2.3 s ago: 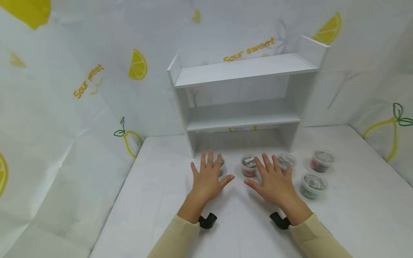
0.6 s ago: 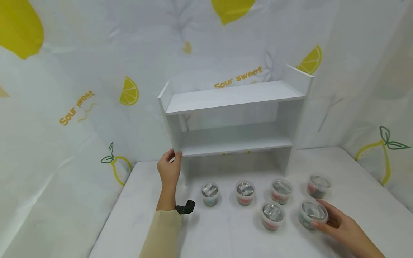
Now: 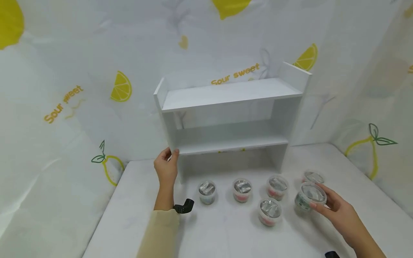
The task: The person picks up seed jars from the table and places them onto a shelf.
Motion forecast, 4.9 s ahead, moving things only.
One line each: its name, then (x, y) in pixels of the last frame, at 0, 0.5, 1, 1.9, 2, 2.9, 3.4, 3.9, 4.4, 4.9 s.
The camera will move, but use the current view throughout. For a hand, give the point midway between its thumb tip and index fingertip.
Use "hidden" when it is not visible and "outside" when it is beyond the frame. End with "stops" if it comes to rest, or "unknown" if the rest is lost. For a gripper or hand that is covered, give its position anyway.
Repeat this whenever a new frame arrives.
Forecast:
seed jar with teal label: (310, 197) (273, 143) (263, 127) stops
right hand: (319, 191) (283, 136) (271, 119) (274, 121) (277, 123) (331, 164) (325, 171) (321, 175) (321, 175) unknown

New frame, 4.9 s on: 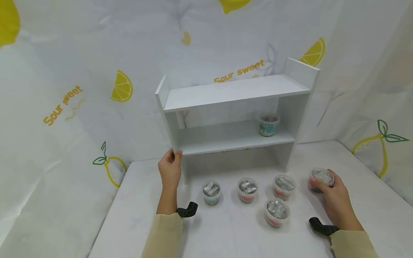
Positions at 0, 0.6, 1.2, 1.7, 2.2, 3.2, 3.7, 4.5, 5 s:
seed jar with red and black label: (321, 180) (320, 180) (322, 174) (289, 138) (240, 124) (230, 128) stops

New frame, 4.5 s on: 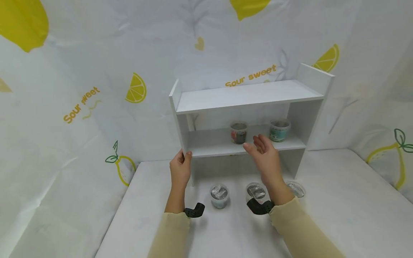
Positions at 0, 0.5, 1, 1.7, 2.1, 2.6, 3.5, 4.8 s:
seed jar with teal and black label: (219, 196) (219, 196) (219, 196) (220, 194) (220, 195) (219, 194) (220, 194) (206, 135)
right hand: (258, 139) (237, 167) (225, 183) (222, 191) (222, 191) (223, 192) (222, 191) (210, 129)

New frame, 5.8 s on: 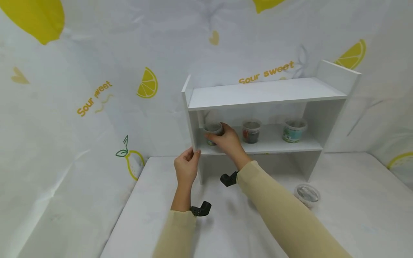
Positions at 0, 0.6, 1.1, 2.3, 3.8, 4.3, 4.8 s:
seed jar with red label: (307, 196) (307, 196) hidden (306, 197) (305, 198) (306, 195) (322, 154)
right hand: (216, 129) (224, 134) (247, 153) (310, 193) (311, 195) (313, 190) (329, 148)

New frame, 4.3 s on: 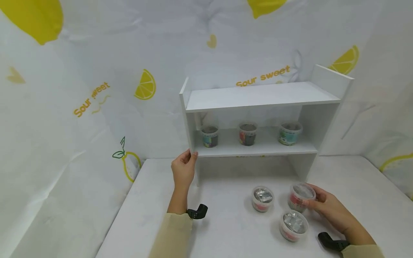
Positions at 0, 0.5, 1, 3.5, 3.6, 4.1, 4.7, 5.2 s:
seed jar with red label: (301, 197) (316, 156) (322, 87) (303, 80) stops
right hand: (308, 192) (324, 151) (328, 80) (331, 79) (334, 86) (324, 161) (302, 216) (299, 223)

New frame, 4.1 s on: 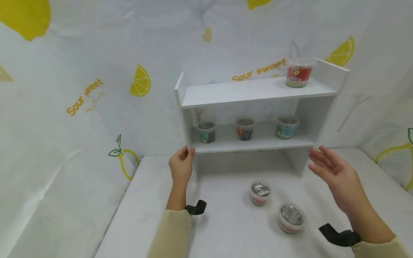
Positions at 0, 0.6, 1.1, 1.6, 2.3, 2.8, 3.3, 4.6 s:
seed jar with red label: (291, 219) (291, 218) (291, 217) (292, 218) (292, 218) (289, 208) (290, 145) hidden
right hand: (321, 155) (299, 209) (297, 217) (297, 218) (298, 216) (294, 202) (293, 144) unknown

